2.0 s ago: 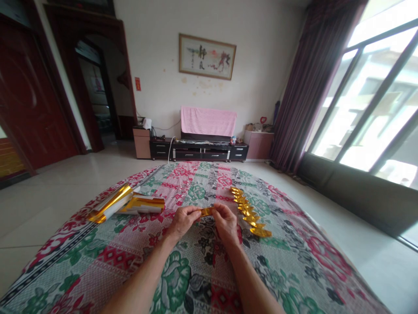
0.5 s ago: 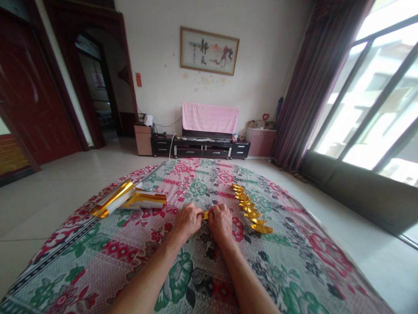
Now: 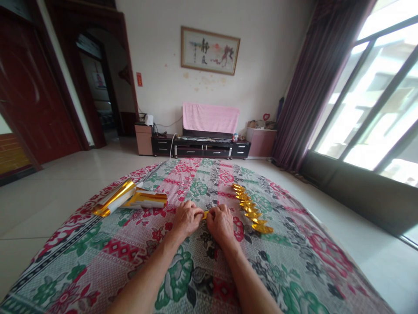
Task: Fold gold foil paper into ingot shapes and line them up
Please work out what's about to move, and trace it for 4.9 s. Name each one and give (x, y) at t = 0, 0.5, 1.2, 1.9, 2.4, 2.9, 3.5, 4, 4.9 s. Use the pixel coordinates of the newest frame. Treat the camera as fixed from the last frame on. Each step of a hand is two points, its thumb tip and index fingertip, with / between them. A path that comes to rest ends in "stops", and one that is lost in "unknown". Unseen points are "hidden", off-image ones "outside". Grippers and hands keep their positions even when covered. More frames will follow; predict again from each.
gold foil paper piece: (205, 215) (205, 215) (202, 215) (202, 215) (204, 203) (203, 210) (206, 214) (204, 217) (204, 217)
left hand: (202, 214)/(204, 214) (200, 216)/(202, 214) (198, 218)/(198, 210) (198, 218)/(198, 214) (201, 206)/(201, 201) (202, 205)/(205, 206) stops

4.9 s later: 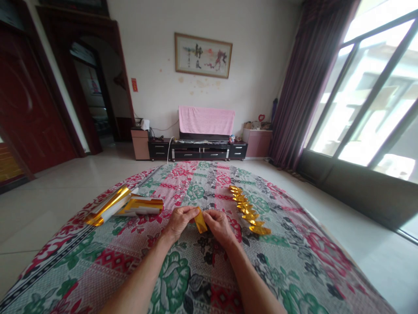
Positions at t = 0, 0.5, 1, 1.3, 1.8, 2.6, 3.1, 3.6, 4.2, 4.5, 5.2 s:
left hand: (199, 210)/(201, 211) (196, 207)/(198, 209) (193, 207)/(195, 210) (191, 210)/(192, 215) (193, 207)/(195, 211) (191, 215)/(192, 219) (191, 216)/(193, 214) (193, 215)/(193, 218) (194, 219)/(194, 219) (187, 219)/(194, 220) (195, 219)/(194, 219)
right hand: (203, 213)/(202, 222) (200, 219)/(198, 219) (204, 214)/(204, 209) (207, 214)/(204, 212) (207, 213)/(203, 210) (207, 217)/(203, 218) (207, 217)/(204, 216) (207, 216)/(205, 219) stops

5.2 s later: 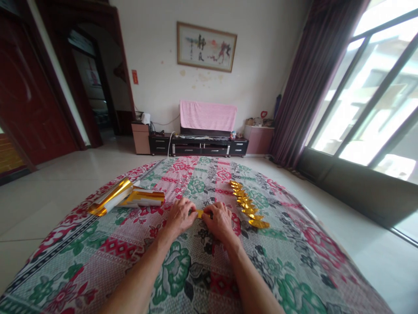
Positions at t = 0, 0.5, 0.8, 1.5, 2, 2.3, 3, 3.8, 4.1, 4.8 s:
gold foil paper piece: (201, 214) (204, 214) (202, 214) (201, 204) (199, 205) (196, 203) (199, 206) (198, 204) (198, 202) (194, 202)
left hand: (196, 212)/(195, 211) (196, 212)/(195, 211) (196, 213)/(198, 210) (194, 202)/(194, 198) (193, 203)/(194, 201) (191, 205)/(193, 204) (193, 202)/(196, 200) (192, 200)/(193, 200) (191, 198)/(191, 198) (187, 195)/(189, 198)
right hand: (204, 214)/(205, 213) (214, 211)/(210, 211) (209, 215)/(209, 212) (209, 205)/(209, 204) (205, 207)/(204, 207) (206, 205)/(202, 206) (206, 203)/(204, 205) (209, 203)/(207, 202) (211, 202)/(208, 201) (207, 208)/(204, 209)

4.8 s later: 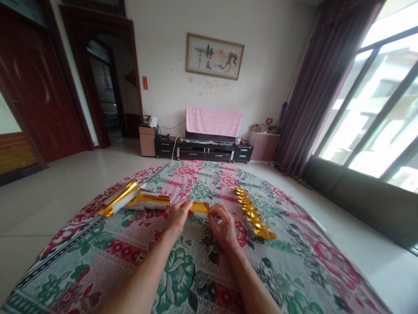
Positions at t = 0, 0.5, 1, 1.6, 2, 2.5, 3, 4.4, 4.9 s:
gold foil paper piece: (199, 208) (202, 208) (204, 208) (207, 206) (208, 207) (207, 207) (208, 208) (208, 214) (208, 214)
left hand: (193, 200)/(193, 203) (194, 200)/(196, 200) (197, 201)/(198, 199) (204, 210)/(206, 208) (203, 211)/(205, 209) (202, 209)/(205, 210) (203, 209)/(204, 208) (205, 209)/(206, 204) (204, 209)/(205, 203)

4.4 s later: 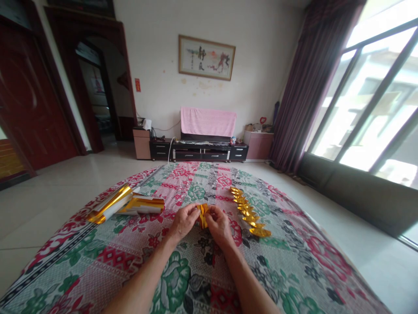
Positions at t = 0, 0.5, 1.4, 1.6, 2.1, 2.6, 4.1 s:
left hand: (200, 210)/(202, 205) (199, 210)/(201, 205) (199, 211)/(200, 208) (198, 211)/(199, 208) (199, 210)/(199, 207) (200, 210)/(202, 210) (200, 211)/(201, 214)

